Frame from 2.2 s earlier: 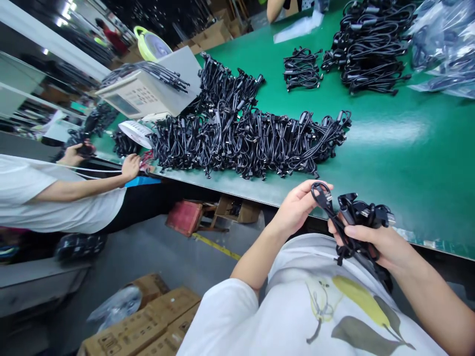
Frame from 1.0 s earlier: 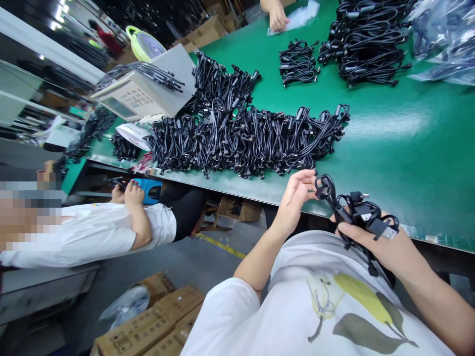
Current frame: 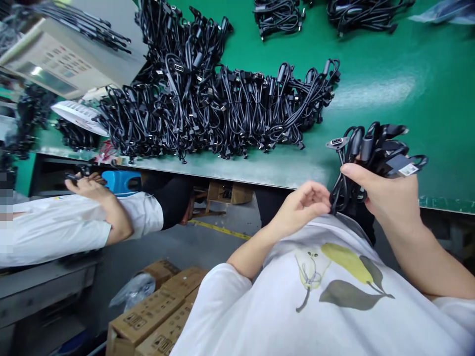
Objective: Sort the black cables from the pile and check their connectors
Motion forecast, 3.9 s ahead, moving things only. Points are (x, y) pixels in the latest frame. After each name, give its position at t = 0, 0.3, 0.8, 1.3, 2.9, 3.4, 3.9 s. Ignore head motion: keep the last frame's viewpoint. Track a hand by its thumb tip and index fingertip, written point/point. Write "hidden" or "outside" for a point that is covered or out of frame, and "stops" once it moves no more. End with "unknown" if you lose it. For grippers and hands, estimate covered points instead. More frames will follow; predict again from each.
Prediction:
bunch of coiled black cables: (369, 161) (375, 163) (379, 160) (365, 169) (359, 188) (353, 193) (358, 186)
left hand: (332, 202)/(326, 192) (341, 212)/(329, 209) (335, 204)/(342, 214) (345, 208)/(340, 214) (310, 164)/(302, 158) (313, 158)/(302, 146) (318, 165)/(304, 136)
right hand: (338, 164)/(345, 162) (340, 166)/(361, 162) (347, 165)/(360, 160) (339, 175)/(348, 169) (335, 196)/(341, 185) (337, 200)/(346, 194) (333, 197)/(336, 186)

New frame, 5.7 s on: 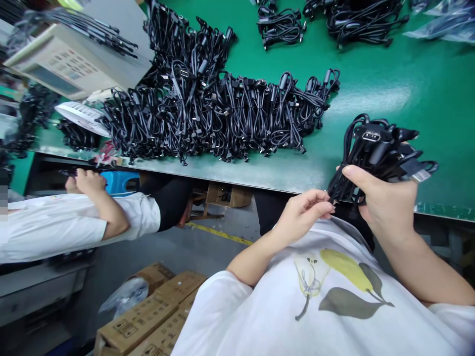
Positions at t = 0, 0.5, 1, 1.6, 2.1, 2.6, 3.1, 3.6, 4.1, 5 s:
bunch of coiled black cables: (379, 158) (393, 165) (352, 164) (365, 57) outside outside outside stops
coiled black USB cable: hidden hidden hidden hidden hidden hidden (316, 98) (360, 59) (327, 180) (326, 182)
left hand: (336, 202)/(330, 207) (334, 204)/(337, 208) (335, 208)/(326, 210) (287, 163)/(292, 165) unknown

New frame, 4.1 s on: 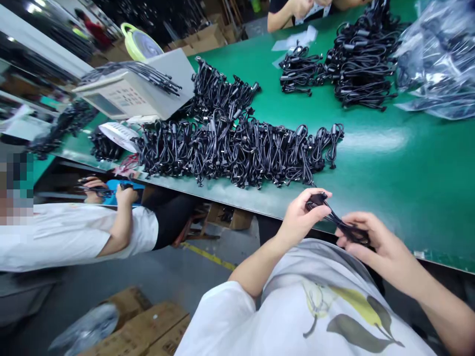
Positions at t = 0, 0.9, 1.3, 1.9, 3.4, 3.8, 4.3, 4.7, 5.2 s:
coiled black USB cable: (335, 219) (336, 221) (334, 218) (360, 208) (394, 221) (414, 210) (364, 233) (336, 226) (359, 231)
coiled black USB cable: (335, 144) (335, 144) (335, 144) (335, 144) (341, 134) (363, 159) (342, 208) (334, 209) (344, 217)
left hand: (334, 206)/(327, 196) (325, 214)/(320, 194) (319, 212)/(312, 200) (334, 234)/(330, 213) (342, 144)/(336, 136) (365, 166)/(368, 152) (343, 200)/(340, 182) (351, 204)/(343, 201) (340, 213)/(343, 208)
right hand: (345, 239)/(341, 220) (341, 236)/(333, 220) (337, 235)/(336, 218) (350, 198)/(360, 190) (372, 212)/(360, 212) (389, 191)/(373, 184) (339, 229)/(340, 235) (337, 213)/(332, 202) (339, 225)/(335, 225)

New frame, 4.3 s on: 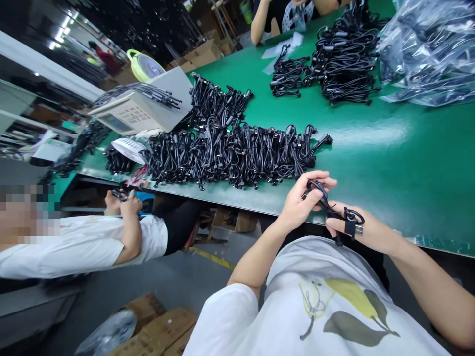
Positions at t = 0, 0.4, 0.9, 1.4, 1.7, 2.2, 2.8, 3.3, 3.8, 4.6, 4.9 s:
coiled black USB cable: (350, 222) (326, 218) (346, 220) (347, 224) (346, 227) (349, 218) (349, 211) (367, 196) (379, 196) (378, 194) (375, 193)
coiled black USB cable: (321, 197) (316, 200) (324, 205) (325, 209) (324, 211) (321, 204) (329, 220) (345, 206) (354, 198) stops
left hand: (322, 190)/(323, 174) (329, 193)/(328, 192) (322, 202)/(328, 198) (332, 230)/(333, 196) (328, 222)/(334, 201) (323, 210)/(317, 201) (320, 204)/(325, 205) (323, 210)/(317, 209) (341, 232)/(341, 238) stops
right hand: (326, 219)/(329, 225) (326, 205)/(321, 195) (327, 216)/(324, 216) (335, 217)/(324, 211) (334, 218)/(323, 213) (319, 216)/(334, 227) (328, 207)/(324, 223) (342, 187)/(334, 194) (349, 185)/(345, 188) (348, 183)/(341, 191) (346, 183)/(342, 191)

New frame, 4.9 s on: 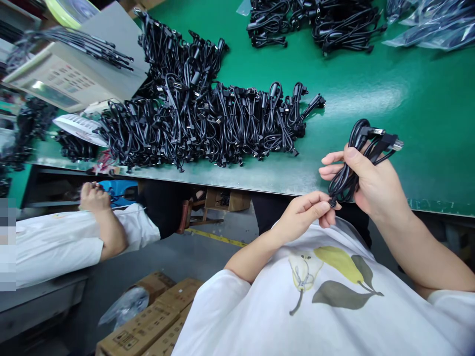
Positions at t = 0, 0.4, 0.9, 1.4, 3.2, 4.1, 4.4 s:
coiled black USB cable: (377, 155) (372, 164) (349, 184) (340, 185) hidden (351, 150) (348, 153)
coiled black USB cable: (352, 162) (344, 166) (324, 176) (318, 173) (328, 159) stops
left hand: (334, 203)/(337, 210) (312, 187)/(315, 183) (314, 175)/(319, 155) (313, 178)/(316, 155) (312, 173)/(319, 183) (320, 172)/(321, 192) (324, 178)/(328, 188)
right hand: (343, 145)/(337, 157) (331, 165)/(332, 166) (312, 194)/(324, 187) (314, 191)/(320, 186) unknown

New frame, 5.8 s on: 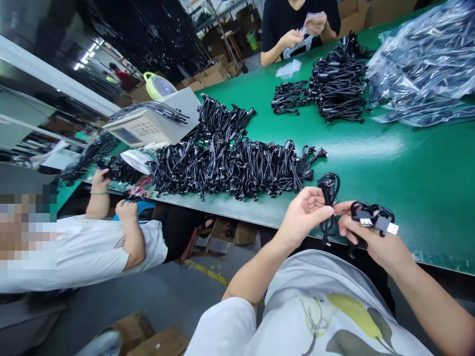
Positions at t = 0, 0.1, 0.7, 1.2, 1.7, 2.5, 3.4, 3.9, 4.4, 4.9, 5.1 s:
coiled black USB cable: (383, 221) (363, 222) (353, 242) (351, 223) (341, 232) hidden hidden (389, 204) (418, 202) (364, 229) (360, 224)
coiled black USB cable: (361, 216) (345, 217) (335, 237) (335, 222) (327, 227) hidden hidden (372, 199) (397, 194) (349, 225) (346, 224)
coiled black USB cable: (328, 203) (322, 208) (314, 220) (311, 229) (313, 222) (342, 201) (351, 201) (358, 202) (383, 203) (335, 224) (332, 225)
coiled black USB cable: hidden hidden hidden hidden hidden hidden (300, 169) (302, 162) (326, 148) (317, 214) (309, 217)
left hand: (337, 208)/(325, 196) (333, 215)/(321, 203) (304, 213)/(304, 195) (311, 216)/(310, 201) (307, 214)/(309, 197) (331, 253)/(324, 242) (327, 239)/(328, 239) (310, 169)/(303, 159) (331, 151)/(327, 147) (312, 203)/(311, 203) (304, 204)/(305, 206)
right hand: (338, 216)/(334, 210) (326, 226)/(329, 216) (317, 242)/(324, 236) (315, 230)/(324, 233) (309, 232)/(314, 220) unknown

